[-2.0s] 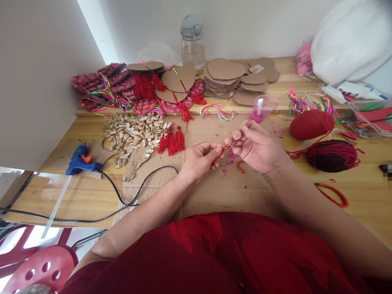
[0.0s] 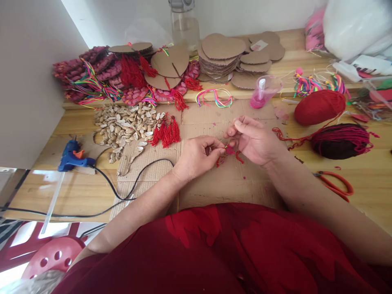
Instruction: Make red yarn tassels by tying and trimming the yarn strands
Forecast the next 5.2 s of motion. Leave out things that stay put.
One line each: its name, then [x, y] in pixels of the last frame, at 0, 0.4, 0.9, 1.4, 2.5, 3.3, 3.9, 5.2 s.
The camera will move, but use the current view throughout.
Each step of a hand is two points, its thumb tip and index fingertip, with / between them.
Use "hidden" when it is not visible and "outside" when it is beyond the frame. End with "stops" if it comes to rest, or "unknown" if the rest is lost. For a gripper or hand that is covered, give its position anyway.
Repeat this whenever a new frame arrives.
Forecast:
red yarn tassel: [220, 158] [217, 153] [219, 147] [212, 145] [217, 147] [226, 150] [220, 143] [212, 139]
left hand: [223, 149]/[223, 151] [221, 144]/[220, 144] [220, 140]/[216, 144] [219, 144]/[217, 143] [215, 140]/[217, 139] [212, 140]/[216, 142] [214, 138]/[218, 138] [219, 141]/[220, 131]
right hand: [231, 123]/[236, 126] [220, 135]/[225, 141] [222, 131]/[230, 139] [219, 137]/[222, 142] [217, 143]/[221, 143] [223, 145]/[227, 148] [223, 131]/[225, 137] [225, 131]/[221, 133]

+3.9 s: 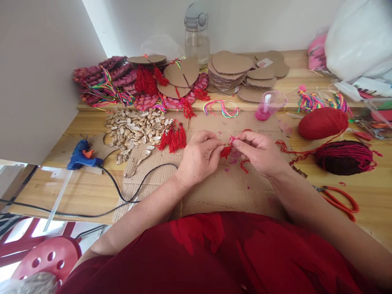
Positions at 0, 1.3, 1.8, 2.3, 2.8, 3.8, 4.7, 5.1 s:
red yarn tassel: [226, 151] [218, 147] [223, 155] [224, 152] [217, 149] [230, 150] [221, 157] [227, 164]
left hand: [221, 147]/[225, 146] [225, 149]/[226, 140] [222, 155]/[231, 154] [223, 152]/[230, 148] [222, 150]/[226, 147] [228, 148]/[226, 155] [223, 137]/[221, 154] [226, 142]/[220, 159]
right hand: [230, 141]/[231, 146] [232, 141]/[228, 142] [235, 135]/[233, 147] [236, 133]/[236, 144] [228, 151]/[230, 153] [230, 152]/[233, 155] [238, 145]/[240, 150] [241, 153]/[247, 158]

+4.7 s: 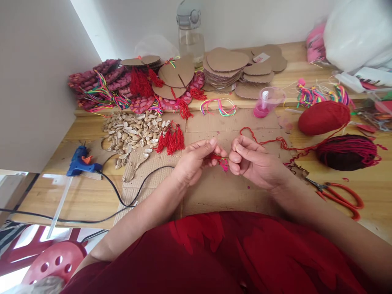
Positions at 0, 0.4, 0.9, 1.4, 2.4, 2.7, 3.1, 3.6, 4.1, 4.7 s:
red yarn tassel: [218, 158] [225, 165] [227, 165] [223, 161] [228, 161] [234, 162] [243, 170] [243, 182] [242, 178] [233, 181]
thin gold thread: [227, 158] [230, 163] [232, 160] [234, 157] [237, 151] [229, 155] [220, 161] [207, 152] [194, 166] [193, 154]
left hand: [220, 138]/[218, 154] [223, 143]/[218, 160] [222, 146]/[220, 156] [239, 165]/[234, 150] [235, 153]/[231, 148] [237, 154]/[234, 151] [201, 151]/[200, 149] [154, 117]/[149, 103] [245, 182]/[260, 168] [249, 179]/[243, 169]
right hand: [235, 146]/[238, 150] [239, 154]/[245, 158] [240, 154]/[248, 159] [248, 149]/[251, 156] [245, 152]/[244, 146] [232, 161]/[233, 164] [256, 168]/[255, 174] [257, 180]/[259, 185] [251, 179]/[252, 184] [253, 156]/[257, 165]

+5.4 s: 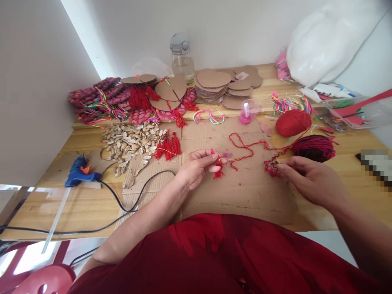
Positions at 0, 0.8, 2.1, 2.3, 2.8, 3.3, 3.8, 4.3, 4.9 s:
red yarn tassel: [218, 169] [216, 169] [220, 171] [220, 172] [220, 170] [219, 170] [217, 167] [219, 169] [222, 179]
orange-handled scissors: hidden [302, 183] [232, 178] [232, 178] [237, 177] [237, 164] [247, 160] [279, 145] [258, 132]
thin gold thread: [189, 155] [179, 155] [226, 156] [229, 156] [186, 157] [185, 156] [183, 156] [236, 156] [231, 152]
left hand: [221, 156]/[220, 157] [219, 154]/[216, 155] [219, 160]/[217, 158] [219, 160]/[218, 158] [219, 159]/[216, 157] [221, 156]/[215, 156] [219, 154]/[212, 153] [219, 153]/[218, 151] [227, 164]/[224, 164]
right hand: [277, 166]/[282, 171] [313, 191]/[319, 190] [225, 181]/[239, 182] [226, 181]/[237, 182] [228, 178]/[238, 183] [222, 176]/[229, 169] [226, 169]/[224, 164] [249, 149]/[252, 156] [234, 138]/[237, 141]

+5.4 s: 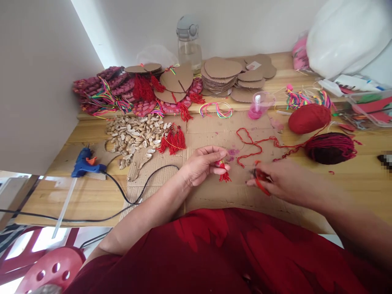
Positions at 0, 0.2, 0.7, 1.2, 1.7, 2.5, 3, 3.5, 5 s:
red yarn tassel: [224, 172] [224, 173] [224, 175] [224, 179] [224, 180] [221, 173] [224, 180] [227, 171] [228, 165]
orange-handled scissors: [260, 177] [249, 186] [245, 179] [243, 180] [244, 185] [252, 185] [256, 184] stops
thin gold thread: [187, 152] [187, 152] [186, 152] [224, 166] [222, 167] [221, 160] [234, 155] [290, 97] [283, 104]
left hand: [228, 153]/[224, 153] [228, 153]/[224, 153] [230, 154]/[225, 156] [233, 158]/[229, 160] [235, 161]/[230, 163] [231, 153]/[226, 156] [240, 162]/[232, 165] [232, 152]/[232, 158] [217, 138]/[227, 148]
right hand: [253, 181]/[264, 184] [253, 190]/[254, 189] [241, 184]/[258, 186] [238, 185]/[256, 187] [237, 191]/[252, 195] unknown

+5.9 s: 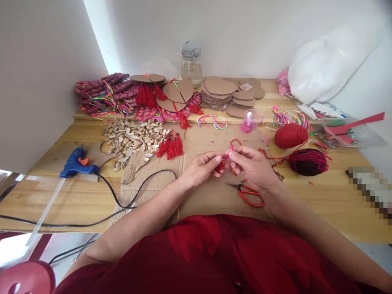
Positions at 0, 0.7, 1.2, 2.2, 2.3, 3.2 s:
red yarn tassel: [220, 166] [227, 157] [218, 162] [213, 158] [214, 157] [190, 146]
left hand: [226, 158]/[229, 160] [212, 152]/[211, 136] [223, 154]/[224, 157] [223, 157]/[219, 157] [224, 157]/[219, 156] [234, 182]/[237, 181]
right hand: [228, 153]/[228, 156] [233, 147]/[233, 149] [231, 142]/[232, 143] [229, 139]/[232, 142] [228, 136]/[231, 140] [187, 122]/[192, 126]

